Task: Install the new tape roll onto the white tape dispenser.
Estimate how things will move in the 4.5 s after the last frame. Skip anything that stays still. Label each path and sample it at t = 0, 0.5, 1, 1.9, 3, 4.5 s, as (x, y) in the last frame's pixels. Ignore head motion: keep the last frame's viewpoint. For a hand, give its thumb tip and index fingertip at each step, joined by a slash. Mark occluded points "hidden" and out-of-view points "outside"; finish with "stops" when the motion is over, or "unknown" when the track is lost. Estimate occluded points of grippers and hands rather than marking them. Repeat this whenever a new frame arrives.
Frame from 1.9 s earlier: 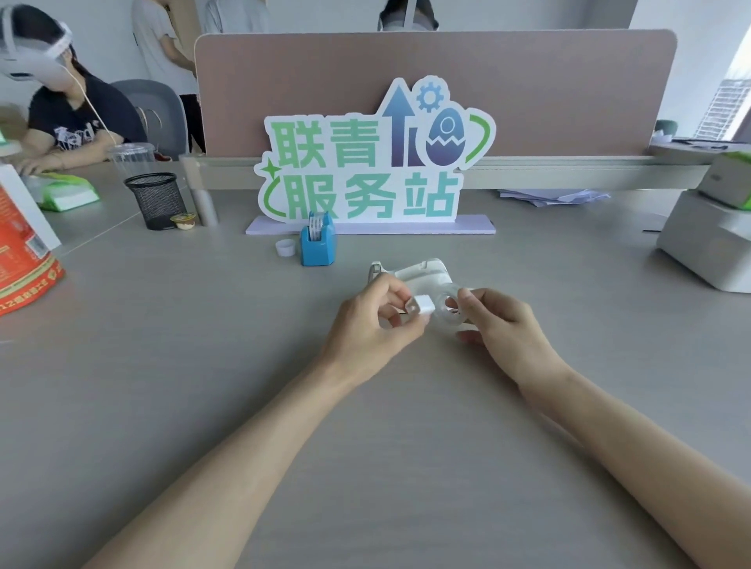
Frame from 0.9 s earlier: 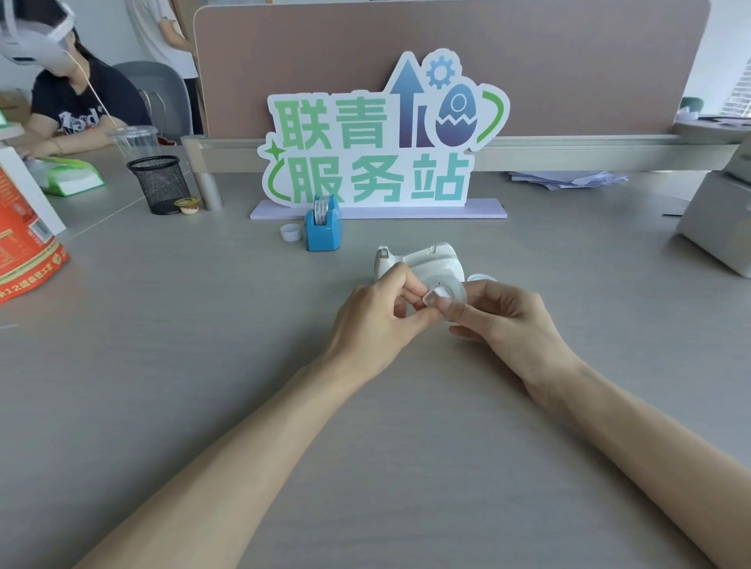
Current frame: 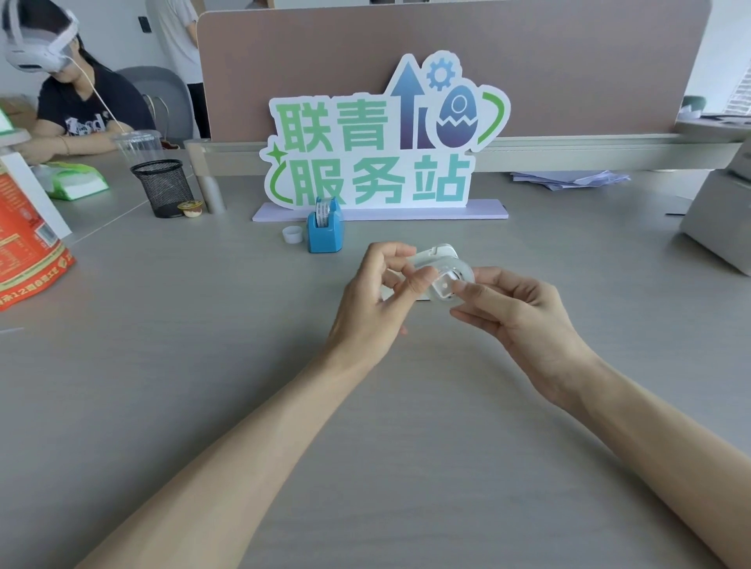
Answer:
clear tape roll: (449, 278) (445, 281) (446, 282) (446, 285) (447, 297) (441, 232)
small white spindle hub: (446, 284) (447, 285) (450, 286) (450, 288) (447, 300) (440, 234)
left hand: (437, 270)/(420, 252) (441, 283)/(441, 278) (440, 287)/(436, 285) (442, 287)/(433, 289) (427, 278)/(445, 272) (385, 231)/(380, 231)
right hand: (460, 287)/(447, 282) (451, 292)/(444, 282) (451, 295)/(450, 277) (450, 298)/(446, 282) (448, 311)/(447, 297) (452, 229)/(448, 228)

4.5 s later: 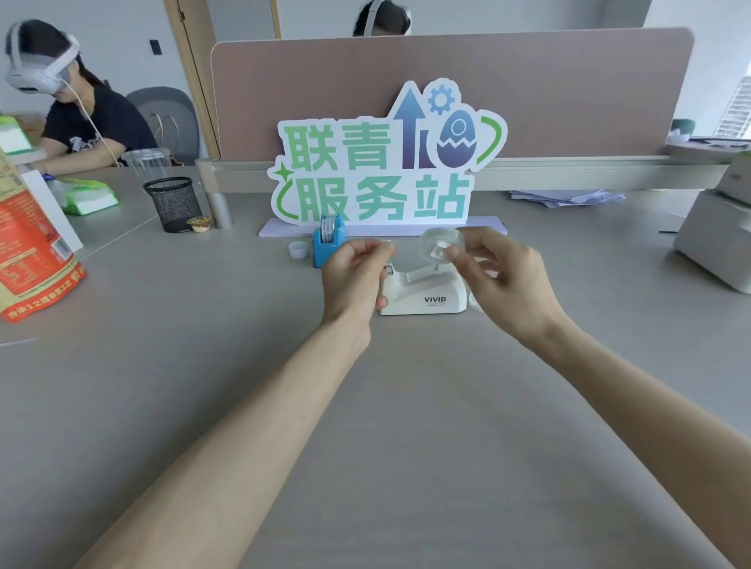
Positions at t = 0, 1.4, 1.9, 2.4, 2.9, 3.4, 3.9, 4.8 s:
clear tape roll: (442, 249) (437, 269) (436, 274) (433, 274) (434, 273) (433, 272) (429, 273) (419, 275)
small white spindle hub: (441, 251) (436, 271) hidden hidden hidden hidden hidden hidden
left hand: (389, 248)/(384, 248) (398, 265)/(401, 265) (399, 265)/(401, 264) (397, 266)/(400, 264) (398, 263)/(399, 263) (398, 261)/(398, 262) (387, 263)/(384, 261) (364, 272)/(363, 270)
right hand: (453, 246)/(449, 245) (462, 263)/(444, 245) (471, 283)/(439, 251) (472, 281)/(440, 253) (478, 287)/(439, 254) (464, 293)/(436, 253) (431, 290)/(431, 249) (436, 295)/(422, 253)

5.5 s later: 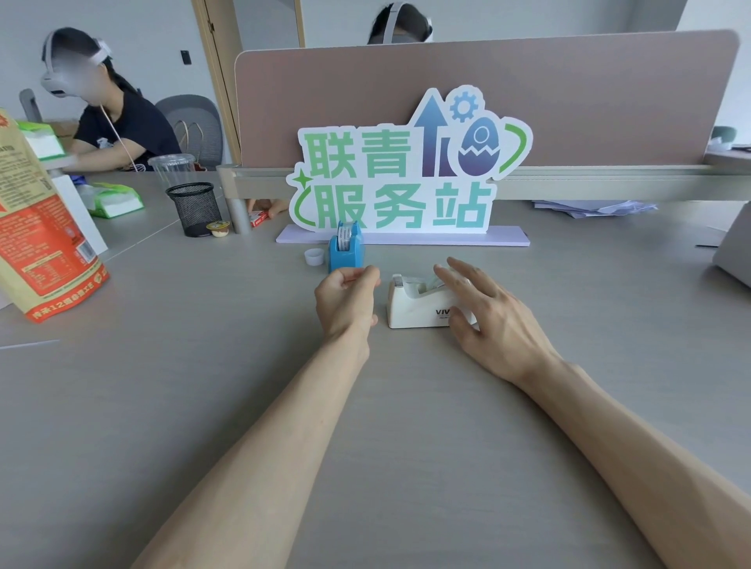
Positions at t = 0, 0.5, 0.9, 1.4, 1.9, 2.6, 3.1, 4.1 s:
white tape dispenser: (428, 305) (428, 305) (428, 305) (433, 310) (436, 314) (411, 272) (414, 256) (417, 253)
clear tape roll: (437, 287) (439, 285) (439, 285) (446, 283) (441, 289) (415, 258) (414, 241) (417, 239)
white empty tape ring: hidden hidden hidden hidden hidden (504, 315) (490, 294) (468, 259)
left hand: (374, 277)/(374, 273) (385, 286)/(381, 288) (390, 289)/(381, 292) (371, 284)/(386, 282) (380, 287)/(398, 272) (383, 271)/(396, 259) (387, 267)/(409, 250) (412, 291)/(440, 289)
right hand: (459, 312)/(437, 266) (458, 312)/(437, 266) (452, 315)/(455, 244) (448, 315)/(469, 245) (432, 325)/(456, 261) (399, 285)/(432, 283) (419, 272)/(431, 271) (466, 262)/(473, 247)

